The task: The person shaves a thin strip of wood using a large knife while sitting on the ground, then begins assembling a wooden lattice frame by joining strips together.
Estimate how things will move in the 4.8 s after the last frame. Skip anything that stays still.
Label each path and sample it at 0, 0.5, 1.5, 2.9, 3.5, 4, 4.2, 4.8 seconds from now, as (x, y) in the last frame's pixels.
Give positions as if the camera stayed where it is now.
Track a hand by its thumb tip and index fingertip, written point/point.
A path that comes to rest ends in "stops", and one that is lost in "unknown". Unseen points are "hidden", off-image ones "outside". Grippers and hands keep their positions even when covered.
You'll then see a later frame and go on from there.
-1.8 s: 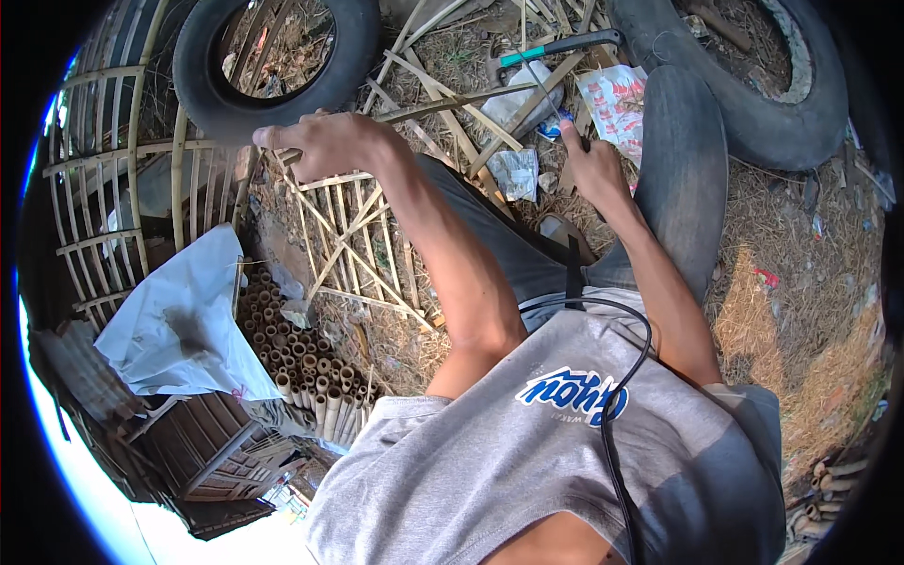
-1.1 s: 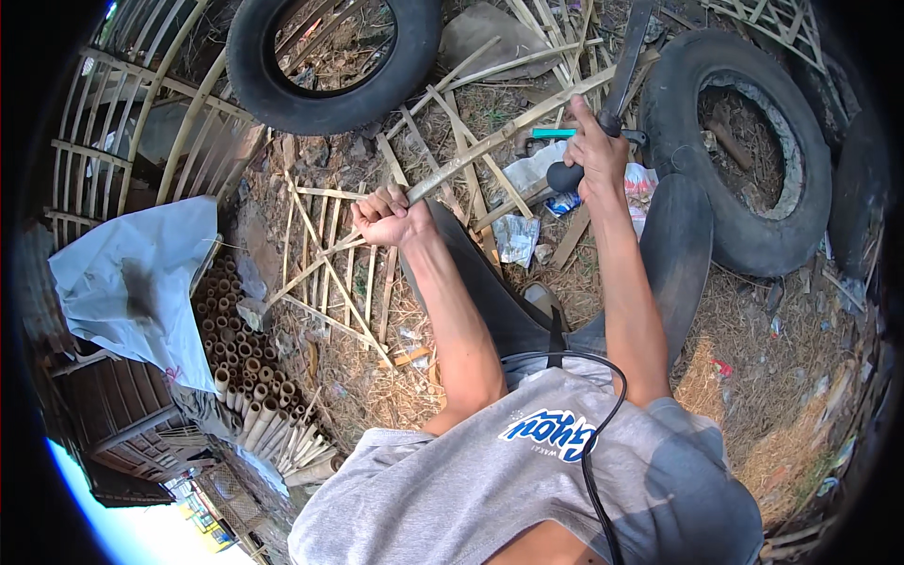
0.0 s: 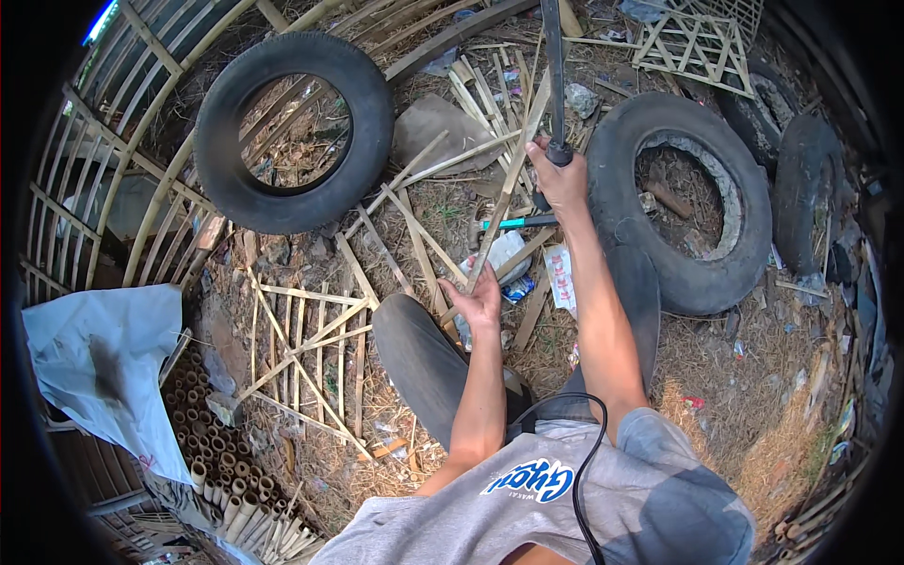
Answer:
large knife with black handle: (555, 78) (556, 81) (516, 272) (534, 267) (511, 266) (528, 253) (514, 245) (511, 249)
long thin bamboo strip: (514, 169) (531, 212) (403, 228) (413, 245) (411, 241) (430, 220) (434, 213) (444, 219)
left hand: (436, 280)/(474, 267) (519, 143)/(531, 152) (382, 203)/(396, 201) (382, 203)/(404, 216) (376, 200)/(402, 225) (462, 186)/(447, 176) (482, 189)/(476, 188) (479, 193)/(478, 194)
right hand: (528, 144)/(530, 149) (543, 174)/(540, 168) (533, 291)/(543, 318) (564, 275)/(564, 309) (553, 295)/(538, 328) (568, 300)/(550, 335) (560, 296)/(544, 334) (563, 290)/(543, 336)

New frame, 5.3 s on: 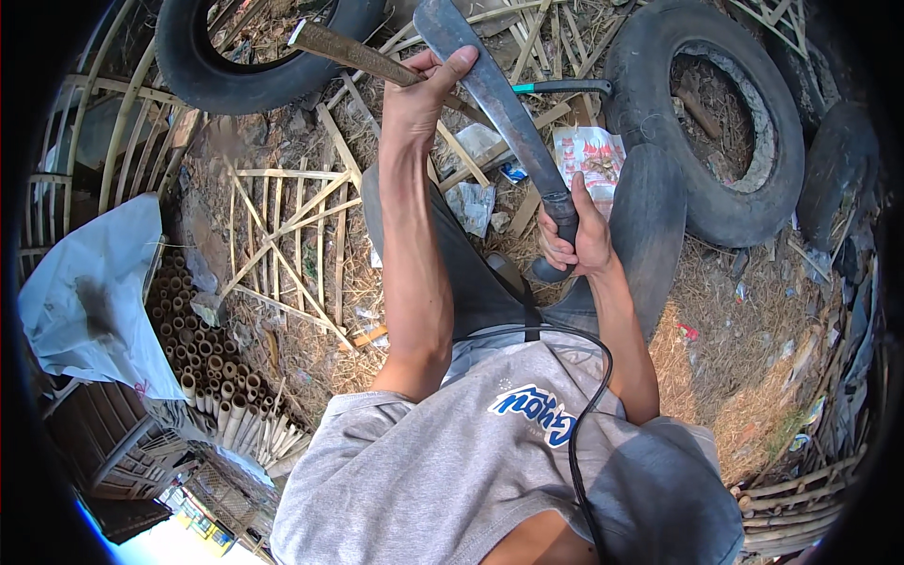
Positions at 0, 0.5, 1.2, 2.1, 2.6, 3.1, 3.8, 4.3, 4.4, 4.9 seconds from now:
large knife with black handle: (514, 124) (522, 114) (460, 148) (440, 134) (422, 135) (476, 152) (381, 162) (465, 153) (398, 137) (353, 138)
long thin bamboo strip: (424, 85) (425, 76) (410, 106) (391, 120) (386, 140) (377, 160) (366, 180) (368, 187) (370, 181) (373, 179)
left hand: (471, 54)/(471, 57) (471, 40)/(472, 55) (315, 37)/(359, 83) (235, 90)/(292, 107) (230, 138)/(281, 148) (227, 170)/(275, 177) (232, 209)/(267, 212) (231, 226)/(276, 229) (224, 223)/(271, 225) (220, 233)/(264, 224)
right hand: (582, 172)/(554, 228) (592, 172)/(567, 226) (487, 211)/(500, 247) (469, 189)/(482, 232) (455, 198)/(456, 232) (481, 175)/(488, 221) (434, 204)/(453, 237) (482, 179)/(492, 227) (442, 184)/(454, 229) (414, 196)/(426, 224)

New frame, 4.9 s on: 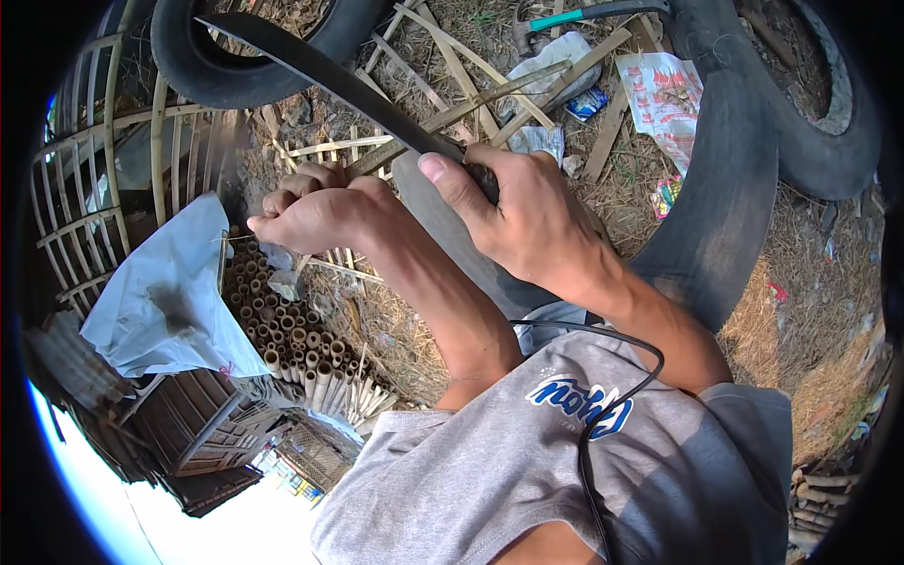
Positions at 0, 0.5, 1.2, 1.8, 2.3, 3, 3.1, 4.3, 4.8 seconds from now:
large knife with black handle: (370, 102) (473, 86) (481, 78) (457, 86) (518, 77) (499, 70) (504, 71) outside outside
long thin bamboo strip: (410, 140) (413, 134) (417, 123) (411, 96) (422, 95) (418, 111) (421, 110) hidden (376, 178)
left hand: (251, 231)/(293, 214) (261, 206)/(285, 193) (262, 194)/(283, 173) (245, 152)/(281, 135) (248, 137)/(280, 114) (243, 177)/(295, 171) (248, 174)/(301, 168) outside outside
right hand: (453, 155)/(480, 182) (504, 140)/(522, 168) (512, 135)/(537, 176) (523, 155)/(541, 192) (542, 123)/(554, 172) (545, 155)/(559, 145) (550, 150)/(563, 144) (554, 92)/(571, 99) (581, 84)/(595, 95)

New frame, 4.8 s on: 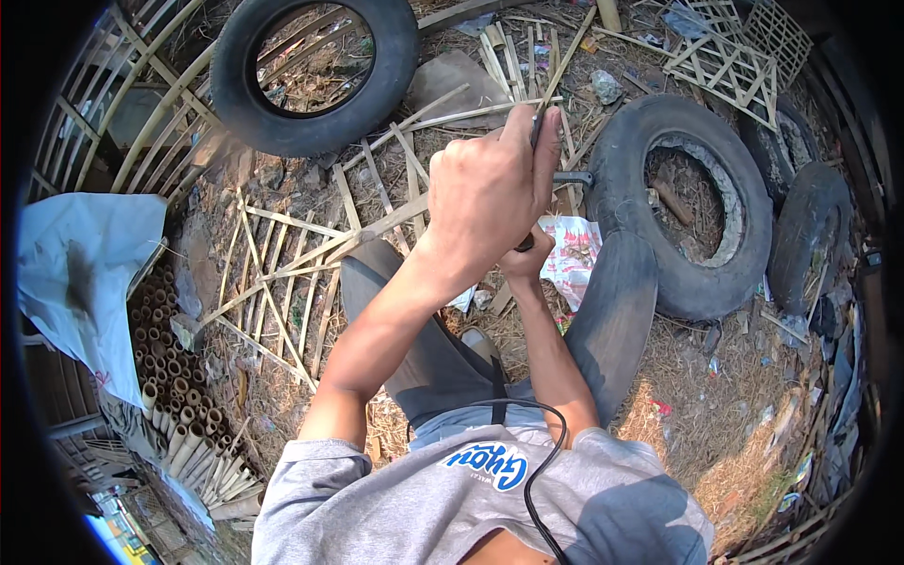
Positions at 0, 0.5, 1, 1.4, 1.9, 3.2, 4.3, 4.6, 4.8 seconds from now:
large knife with black handle: (537, 134) (511, 168) (499, 185) (473, 211) (461, 209) (449, 198) (444, 222) (432, 284) (449, 328)
long thin bamboo strip: (388, 222) hidden hidden hidden (426, 257) (397, 256) (376, 237) (420, 233) (473, 242)
left hand: (545, 123)/(524, 139) (520, 86)/(503, 134) (476, 87)/(469, 137) (405, 110)/(437, 142) (362, 83)/(401, 132) (352, 78)/(376, 111) (254, 116)/(313, 125) (211, 338)/(326, 280) (435, 444)/(441, 350)
right hand: (504, 225)/(511, 234) (522, 219)/(532, 228) (515, 233)/(534, 238) (516, 255)/(529, 249) (513, 267)/(520, 263) (504, 269)/(511, 265) (502, 259)/(521, 249) (553, 206)/(540, 240) (543, 217)/(551, 249)

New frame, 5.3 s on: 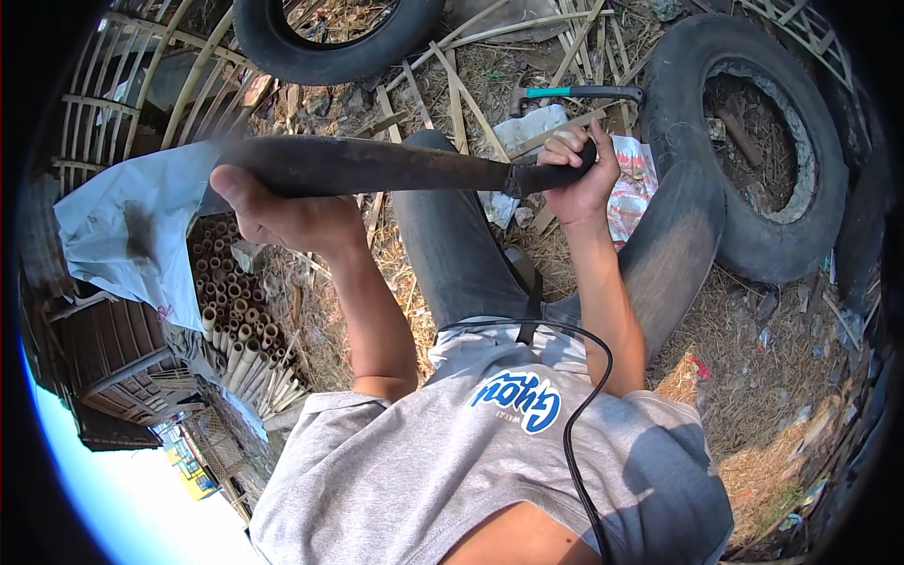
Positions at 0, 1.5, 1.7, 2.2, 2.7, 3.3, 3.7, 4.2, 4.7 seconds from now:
large knife with black handle: (410, 169) (440, 91) (454, 102) (526, 77) outside outside (551, 4) (528, 6) (549, 26)
long thin bamboo strip: (360, 134) (404, 144) (441, 123) (432, 174) (388, 126) (524, 79) (532, 94) (532, 94) (542, 115)
partly built bamboo lattice frame: (438, 102) (438, 102) (438, 102) (438, 102) (438, 102) (438, 102) (438, 102) (448, 121) (440, 141)
left hand: (207, 199)/(287, 175) (364, 5)/(392, 22) (374, 11)/(393, 39) (399, 58)/(396, 42) (407, 54)/(398, 56) outside/(460, 5) (477, 78)/(463, 92) (478, 95)/(478, 109) (475, 121)/(474, 134)
right hand: (598, 122)/(592, 145) (501, 142)/(516, 151) (510, 150)/(528, 160) (520, 115)/(537, 129) (510, 12)/(530, 15) (561, 28)/(580, 31) (573, 33)/(595, 38) (542, 37)/(557, 19) (515, 104)/(528, 99)

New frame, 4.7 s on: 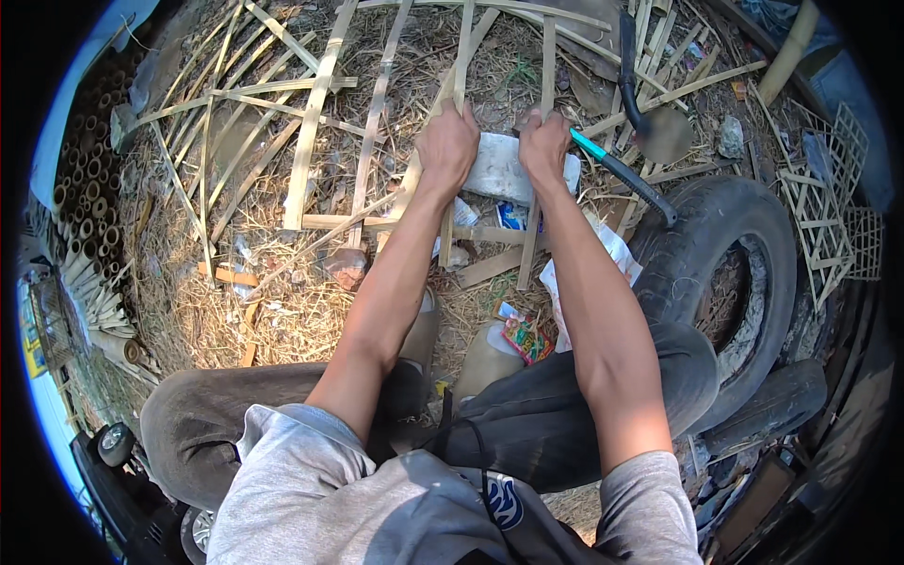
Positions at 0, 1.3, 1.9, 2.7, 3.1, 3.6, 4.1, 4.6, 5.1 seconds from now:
long thin bamboo strip: (541, 148) (558, 207) (426, 186) (405, 223) (421, 232) (421, 230) (445, 199) (429, 211) (429, 207)
partly built bamboo lattice frame: (417, 110) (294, 71) (355, 111) (320, 148) (257, 205) stops
left hand: (471, 110)/(454, 122) (373, 41)/(351, 65) (340, 150)/(321, 148) (357, 167)/(333, 156) (294, 265)/(293, 270) (321, 273)/(321, 286) (330, 244)/(320, 248) (355, 303)/(327, 293) (360, 289)/(334, 269)
right hand: (528, 121)/(541, 124) (564, 119)/(561, 133) (448, 167)/(443, 169) (398, 216)/(399, 218) (413, 223)/(415, 224) (414, 221)/(415, 222) (435, 189)/(438, 191) (436, 193)/(431, 195) (441, 188)/(439, 190)

